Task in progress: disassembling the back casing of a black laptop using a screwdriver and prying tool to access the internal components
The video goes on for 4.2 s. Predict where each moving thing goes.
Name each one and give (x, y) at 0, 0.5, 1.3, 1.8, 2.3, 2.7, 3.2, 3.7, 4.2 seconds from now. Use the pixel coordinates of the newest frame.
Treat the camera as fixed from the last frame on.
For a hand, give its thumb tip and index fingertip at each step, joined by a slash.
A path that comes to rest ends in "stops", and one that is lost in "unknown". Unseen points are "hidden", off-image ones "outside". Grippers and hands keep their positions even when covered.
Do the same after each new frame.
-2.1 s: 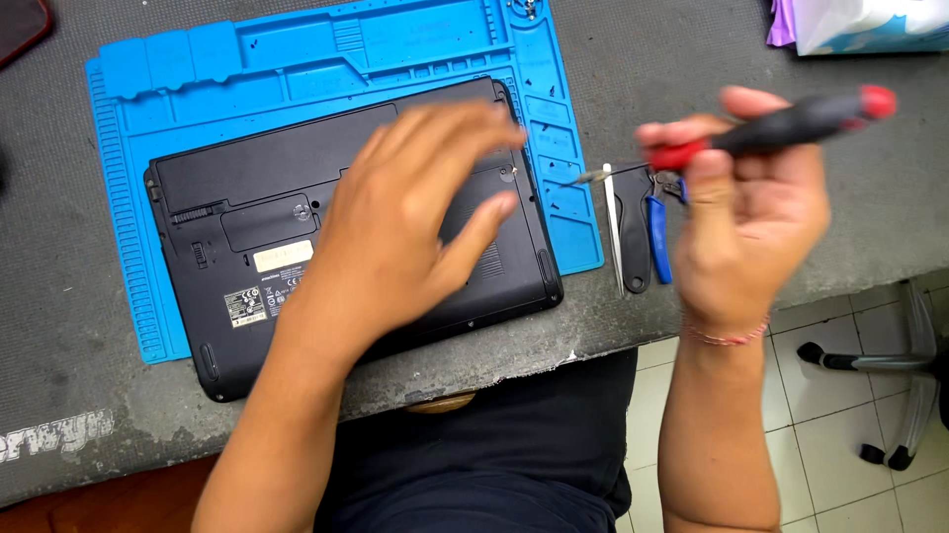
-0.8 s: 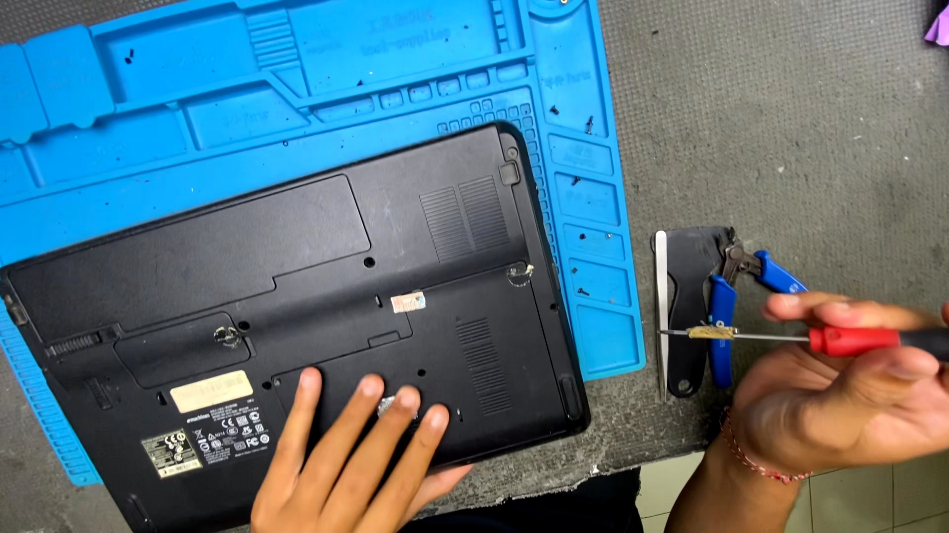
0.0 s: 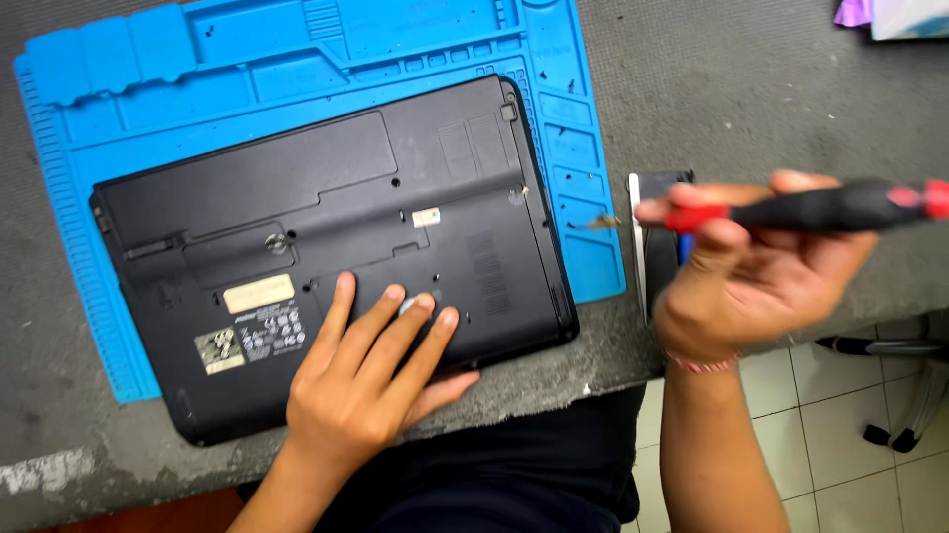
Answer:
red and black screwdriver: (764, 212) (667, 214) (590, 211) (600, 179) (625, 239) (596, 212) (596, 237) (583, 243) (616, 196)
left hand: (488, 372)/(449, 319) (481, 386)/(444, 335) (516, 351)/(551, 282) (705, 238)/(612, 224) (565, 262)/(796, 291) (693, 231)/(536, 234) (693, 289)/(563, 259) (768, 364)/(649, 265) (733, 324)/(744, 184)
right hand: (728, 212)/(781, 187) (598, 219)/(688, 208) (522, 238)/(607, 215) (568, 217)/(594, 245) (576, 234)/(620, 164) (513, 260)/(576, 208) (506, 284)/(544, 235) (506, 274)/(549, 226) (570, 244)/(571, 205)

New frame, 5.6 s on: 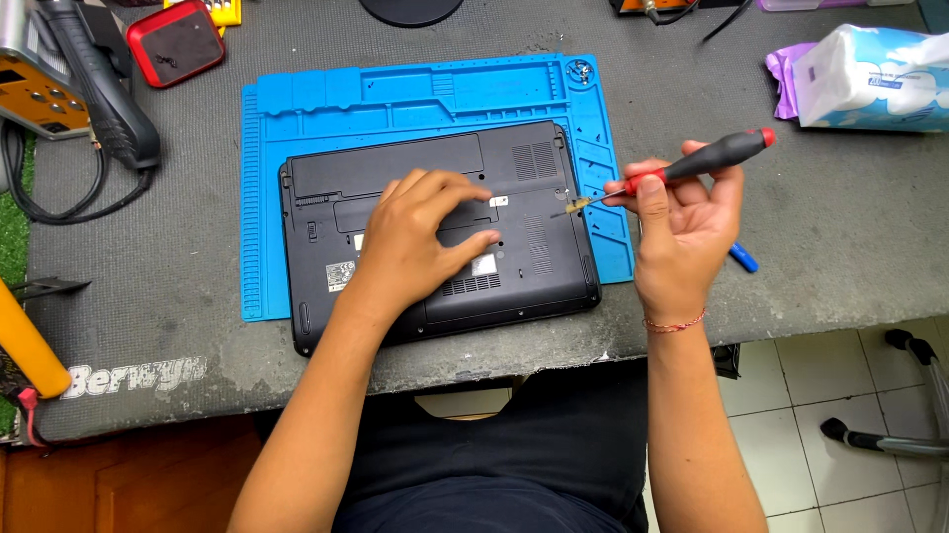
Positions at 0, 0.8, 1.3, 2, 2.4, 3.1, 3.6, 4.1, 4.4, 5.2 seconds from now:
red and black screwdriver: (670, 173) (524, 206) (515, 218) (637, 180) (649, 177) (637, 136) (625, 139) (590, 144) (607, 120) (618, 118)
left hand: (491, 237)/(488, 200) (472, 255)/(464, 230) (475, 255)/(468, 228) (545, 311)/(464, 217) (559, 284)/(462, 229) (529, 271)/(478, 222) (524, 271)/(481, 225) (570, 158)/(616, 97) (632, 141)/(601, 103) (613, 100)/(679, 85)
right hand: (649, 176)/(691, 150) (495, 218)/(539, 190) (492, 232)/(515, 210) (619, 176)/(641, 170) (654, 169)/(661, 167) (603, 140)/(638, 120) (579, 145)/(623, 128) (578, 172)/(573, 165) (558, 177)/(590, 140) (596, 142)/(620, 83)

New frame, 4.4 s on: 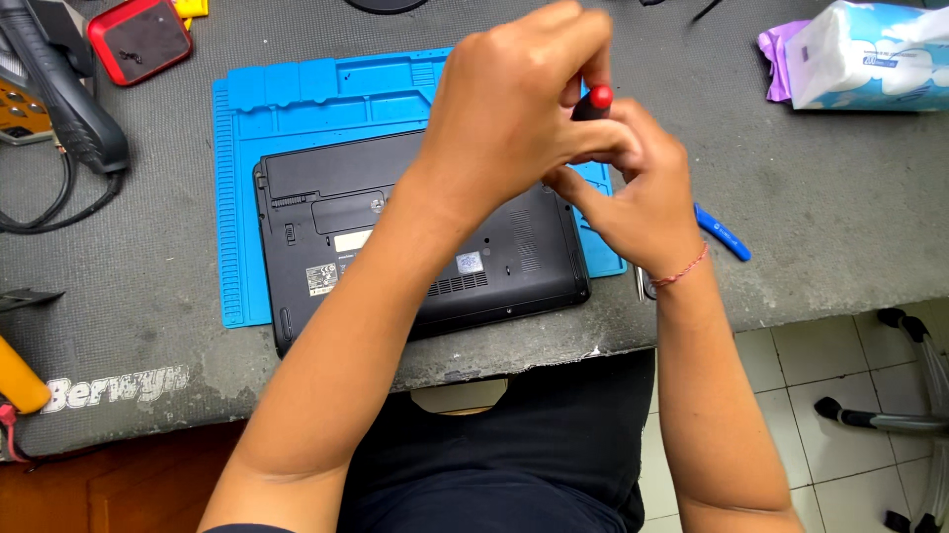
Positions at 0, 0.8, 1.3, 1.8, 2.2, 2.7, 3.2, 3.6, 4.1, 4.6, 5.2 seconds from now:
red and black screwdriver: (589, 110) (600, 108) (589, 121) (574, 135) (572, 137) (568, 141) (666, 120) (694, 154) (681, 137) (694, 163) (631, 205)
left hand: (615, 132)/(580, 92) (593, 89)/(661, 71) (597, 90)/(641, 69) (611, 92)/(637, 77) (617, 101)/(661, 91) (603, 90)/(647, 53) (521, 177)/(526, 144) (571, 213)/(515, 188) (581, 200)/(517, 180) (479, 199)/(471, 168) (425, 330)/(374, 235)
right hand: (540, 171)/(572, 130) (579, 133)/(603, 69) (577, 140)/(593, 73) (571, 142)/(579, 101) (579, 144)/(604, 77) (575, 144)/(575, 97) (647, 123)/(678, 76) (684, 154)/(711, 119) (667, 136)/(692, 105) (686, 161)/(712, 135) (649, 197)/(650, 188)

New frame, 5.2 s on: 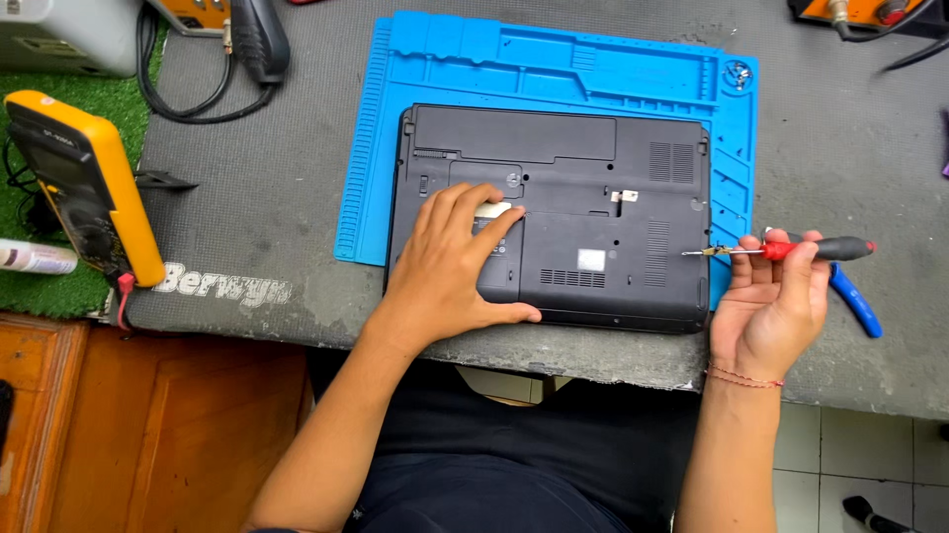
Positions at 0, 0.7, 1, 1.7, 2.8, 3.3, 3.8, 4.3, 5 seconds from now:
red and black screwdriver: (781, 250) (773, 252) (781, 246) (810, 242) (750, 266) (791, 214) (671, 185) (687, 200) (670, 198)
black vented laptop cover panel: (614, 264) (624, 255) (626, 256) (614, 250) (582, 274) stops
left hand: (541, 319)/(518, 211) (540, 310)/(535, 207) (552, 282)/(545, 212) (548, 258)/(528, 225) (542, 300)/(529, 215) (430, 311)/(379, 209) (424, 321)/(375, 215) (433, 338)/(380, 246) (386, 288)/(361, 226)
right hand: (809, 247)/(808, 238) (802, 247)/(798, 238) (814, 240)/(810, 226) (774, 250)/(773, 238) (691, 266)/(701, 268) (820, 189)/(811, 169) (691, 165)/(695, 157) (709, 178)/(703, 169) (686, 178)/(687, 168)

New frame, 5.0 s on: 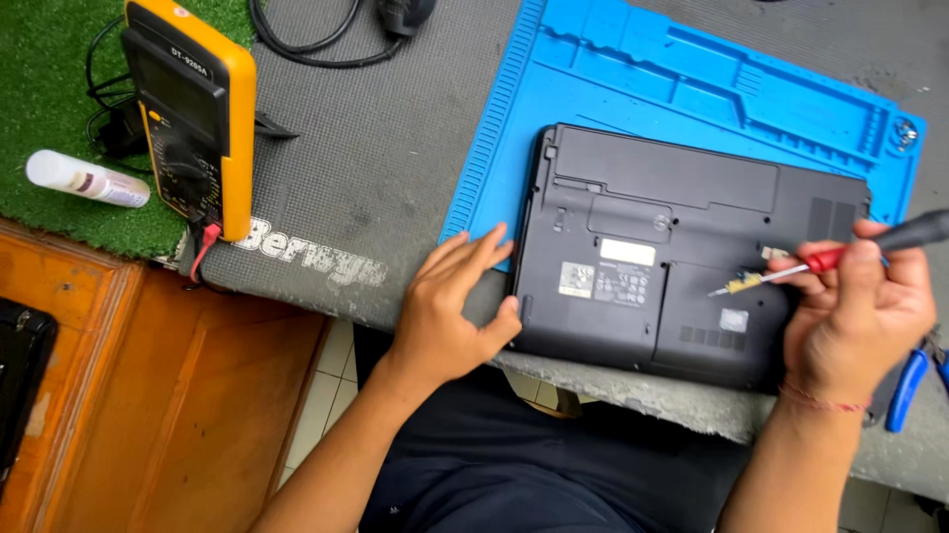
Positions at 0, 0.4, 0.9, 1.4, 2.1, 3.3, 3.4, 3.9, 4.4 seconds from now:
red and black screwdriver: (830, 259) (861, 256) (864, 261) (861, 246) (764, 254) (796, 259) (784, 258) (794, 242) hidden
left hand: (509, 298)/(502, 227) (521, 273)/(519, 194) (520, 255)/(523, 178) (512, 227)/(536, 173) (511, 219)/(536, 171) (860, 250)/(903, 261) (860, 235)/(886, 257) (853, 254)/(832, 253) (880, 257)/outside
right hand: (863, 244)/(859, 231) (870, 246)/(868, 232) (859, 255)/(870, 241) (832, 240)/(850, 229) (715, 253)/(765, 244) (732, 256)/(780, 245) (721, 251)/(773, 250) (746, 261)/(734, 250) (754, 282)/(758, 254)

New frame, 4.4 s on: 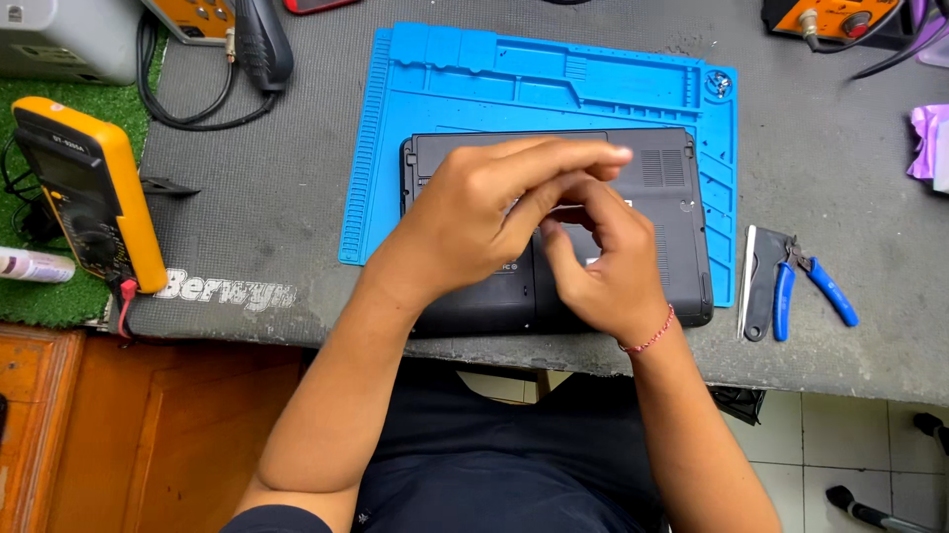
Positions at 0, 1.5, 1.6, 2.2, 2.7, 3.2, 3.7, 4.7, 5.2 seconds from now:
red and black screwdriver: hidden (552, 179) (562, 192) (563, 198) (551, 190) (569, 209) (564, 191) (609, 223) (595, 227)
left hand: (570, 175)/(618, 155) (576, 187)/(593, 150) (615, 213)/(578, 175) (621, 234)/(619, 129) (608, 211)/(600, 138) (618, 243)/(546, 194) (617, 252)/(541, 140) (498, 229)/(495, 227) (484, 214)/(486, 214)
right hand: (555, 226)/(549, 202) (541, 216)/(568, 165) (545, 216)/(565, 190) (534, 219)/(539, 199) (522, 217)/(541, 191) (545, 218)/(538, 206) (563, 218)/(543, 187) (626, 215)/(628, 215) (608, 228)/(616, 217)

